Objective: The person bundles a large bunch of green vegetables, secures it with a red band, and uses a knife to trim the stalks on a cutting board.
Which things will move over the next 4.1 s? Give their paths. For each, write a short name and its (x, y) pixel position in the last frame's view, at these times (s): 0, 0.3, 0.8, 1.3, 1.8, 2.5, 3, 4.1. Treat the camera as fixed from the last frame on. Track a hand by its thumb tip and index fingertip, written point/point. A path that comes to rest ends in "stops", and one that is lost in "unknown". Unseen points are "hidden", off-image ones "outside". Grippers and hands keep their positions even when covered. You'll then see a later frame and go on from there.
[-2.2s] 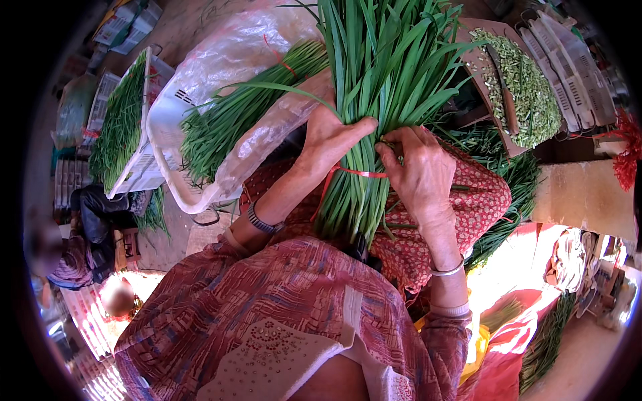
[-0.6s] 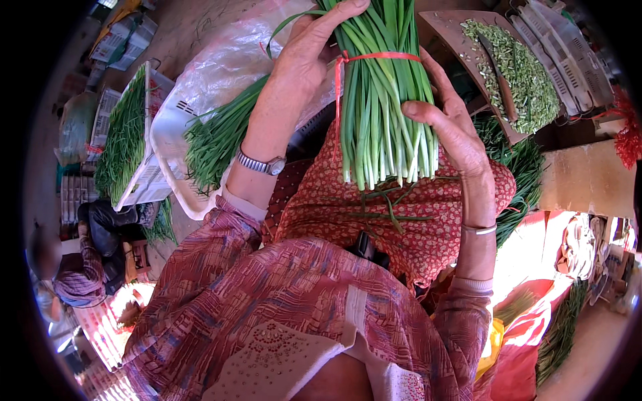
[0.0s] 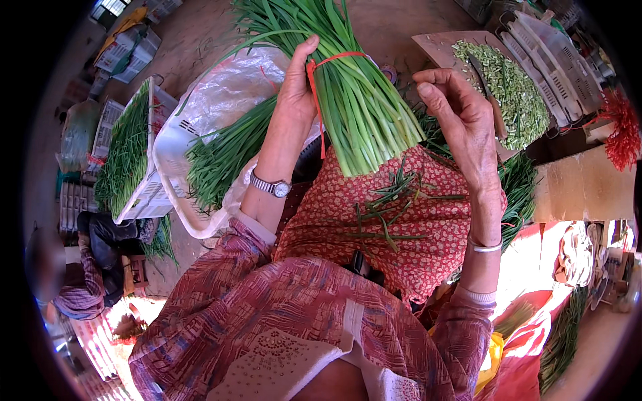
green chive bundle tied with a red band: (328, 52) (328, 51) (327, 50) (420, 39) (429, 60) (382, 63) (397, 84) (253, 50)
left hand: (315, 38)/(334, 44) (316, 37)/(333, 43) (333, 30)/(335, 31) (380, 21)/(370, 15) (361, 62)/(388, 77) (386, 75)/(393, 64) (400, 111)/(398, 86) (275, 47)/(292, 38)
right hand: (416, 90)/(417, 82) (403, 108)/(408, 104) (429, 106)/(437, 104) (435, 80)/(421, 72) (470, 81)/(441, 74) (446, 98)/(448, 85) (446, 29)/(454, 35) (513, 83)/(518, 71)

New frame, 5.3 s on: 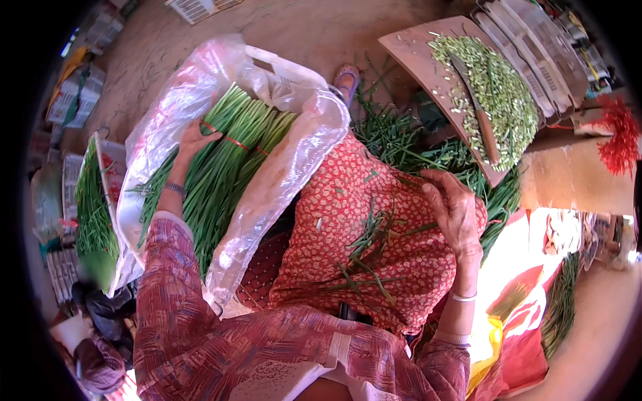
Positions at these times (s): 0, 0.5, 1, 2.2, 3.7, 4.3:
green chive bundle tied with a red band: (221, 165) (201, 158) stops
green chive bundle tied with a red band: hidden (504, 234) (504, 234) (557, 160) (372, 60) (365, 65)
knife with a wooden handle: (476, 107) (476, 107) (476, 107) (476, 107) (505, 123) (486, 121)
left hand: (221, 131)/(204, 110) (205, 141)/(195, 126) (156, 206)/(144, 200) (617, 205)/(613, 145) (455, 105)/(464, 70) (454, 101)/(464, 75)
right hand: (430, 188)/(431, 177) (486, 256)/(486, 252) (492, 231)/(500, 239) (573, 222)/(597, 233) (501, 160)/(511, 153) (487, 158)/(497, 159)

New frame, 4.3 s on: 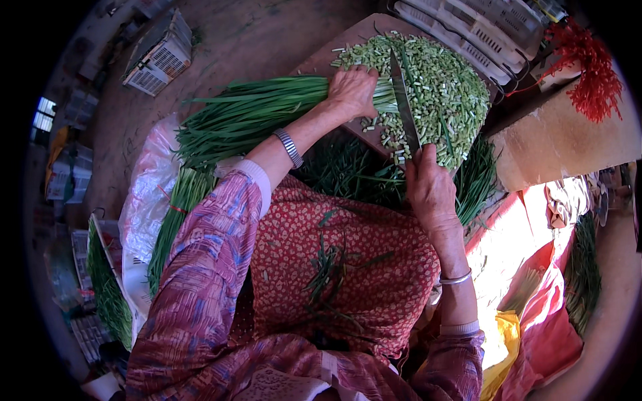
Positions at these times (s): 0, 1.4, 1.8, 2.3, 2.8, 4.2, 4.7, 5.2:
green chive bundle tied with a red band: (288, 103) (299, 106) (314, 117) (270, 146) (211, 218) (232, 230) (226, 229) (236, 231)
knife with a wooden handle: (406, 118) hidden (390, 96) stops
left hand: (369, 111)/(370, 78) (349, 164)/(347, 148) (278, 145)/(321, 126) (232, 200)/(249, 174) (197, 290)/(194, 247) (226, 298)/(213, 267) (216, 289)/(213, 272) (229, 307)/(218, 273)
right hand: (412, 163)/(424, 160) (347, 112)/(321, 68) (320, 156)/(342, 97) (284, 178)/(288, 171) (331, 216)/(332, 192) (237, 288)/(245, 283) (229, 340)/(230, 336) (254, 269)/(261, 253)

